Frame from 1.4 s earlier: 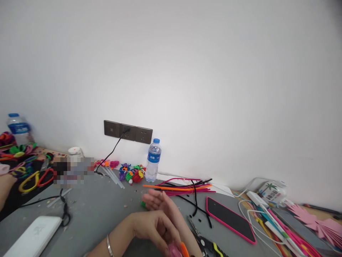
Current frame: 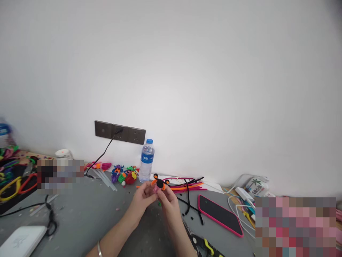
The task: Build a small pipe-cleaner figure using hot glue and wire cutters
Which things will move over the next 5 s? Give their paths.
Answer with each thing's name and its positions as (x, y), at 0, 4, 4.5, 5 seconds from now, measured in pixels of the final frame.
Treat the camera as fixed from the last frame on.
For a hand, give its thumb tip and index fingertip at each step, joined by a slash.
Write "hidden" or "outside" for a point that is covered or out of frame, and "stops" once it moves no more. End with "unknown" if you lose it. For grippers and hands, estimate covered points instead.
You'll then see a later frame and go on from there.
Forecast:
pink, orange and black pipe-cleaner figure: (159, 185) (152, 178) (153, 181) (151, 177)
pink hot glue gun: hidden (77, 187) (73, 179) (151, 183)
left hand: (160, 193)/(158, 186) (151, 188)/(146, 188) (155, 188)/(151, 191) (150, 183)/(150, 182)
right hand: (158, 190)/(156, 184) (27, 228)/(45, 214) (60, 200)/(60, 194) (142, 200)/(141, 187)

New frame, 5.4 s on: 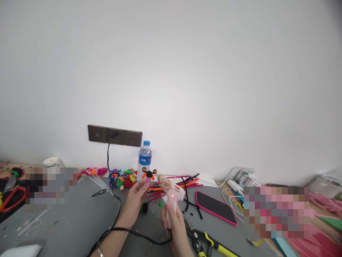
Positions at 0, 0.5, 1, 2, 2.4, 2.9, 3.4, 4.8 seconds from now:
pink, orange and black pipe-cleaner figure: (149, 176) (153, 179) (153, 180) (150, 178) (149, 178) (141, 172) (147, 175) (158, 187)
pink hot glue gun: (172, 193) (172, 196) (173, 196) (116, 199) (68, 208) (71, 212) stops
small green pipe-cleaner piece: (160, 203) (160, 203) (160, 203) (160, 203) (160, 203) (160, 203) (160, 203) (162, 188)
right hand: (170, 201)/(162, 200) (168, 204)/(163, 213) (169, 203)/(160, 205) (116, 224)/(121, 200) (63, 240)/(75, 202) (147, 204)/(145, 209) (165, 205)/(163, 205) (167, 190)/(166, 193)

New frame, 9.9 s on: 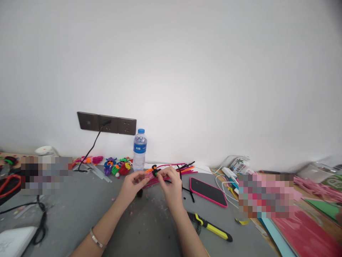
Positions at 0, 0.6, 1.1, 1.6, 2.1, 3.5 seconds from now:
pink, orange and black pipe-cleaner figure: (153, 173) (153, 171) (153, 172) (153, 172) (145, 167) (149, 170)
small green pipe-cleaner piece: (156, 173) (155, 171) (156, 173) (156, 173) (148, 167) (151, 168)
left hand: (149, 178)/(148, 176) (148, 176)/(149, 173) (148, 177)/(149, 174) (149, 177)/(150, 174) (144, 172)/(143, 170) (147, 176)/(147, 177)
right hand: (160, 173)/(159, 177) (160, 172)/(159, 175) (160, 173)/(159, 176) (160, 172)/(159, 176) (171, 170)/(176, 160) (151, 177)/(149, 176)

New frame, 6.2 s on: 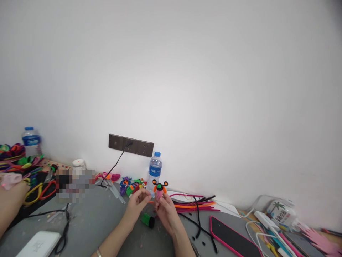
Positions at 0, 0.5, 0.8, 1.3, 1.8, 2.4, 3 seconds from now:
pink, orange and black pipe-cleaner figure: (160, 189) (161, 200) (161, 199) (159, 200) (158, 199) (161, 198) (157, 197)
small green pipe-cleaner piece: (160, 186) (160, 196) (159, 196) (158, 197) (157, 197) (161, 196) (159, 195)
left hand: (152, 194)/(150, 197) (156, 203)/(157, 205) (155, 203)/(156, 208) (154, 205)/(153, 208) (153, 205)/(152, 209) (153, 199)/(151, 206) (156, 199)/(157, 200)
right hand: (160, 197)/(161, 195) (158, 209)/(160, 200) (158, 208)/(159, 202) (157, 209)/(159, 206) (157, 208)/(157, 206) (160, 205)/(159, 204) (159, 206)/(160, 199)

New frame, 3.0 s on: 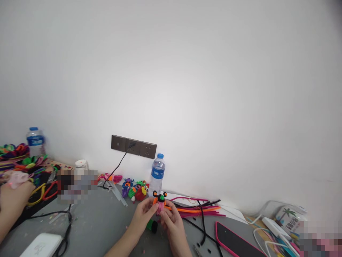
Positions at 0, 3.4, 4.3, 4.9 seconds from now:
pink, orange and black pipe-cleaner figure: (160, 201) (167, 196) (162, 203) (166, 202)
small green pipe-cleaner piece: (162, 198) (168, 192) (163, 200) (166, 200)
left hand: (159, 203)/(161, 203) (151, 215)/(159, 217) (161, 206)/(161, 206) (160, 204)/(160, 202)
right hand: (162, 210)/(164, 202) (170, 204)/(172, 198) (162, 211)/(165, 202) (164, 209)/(169, 201)

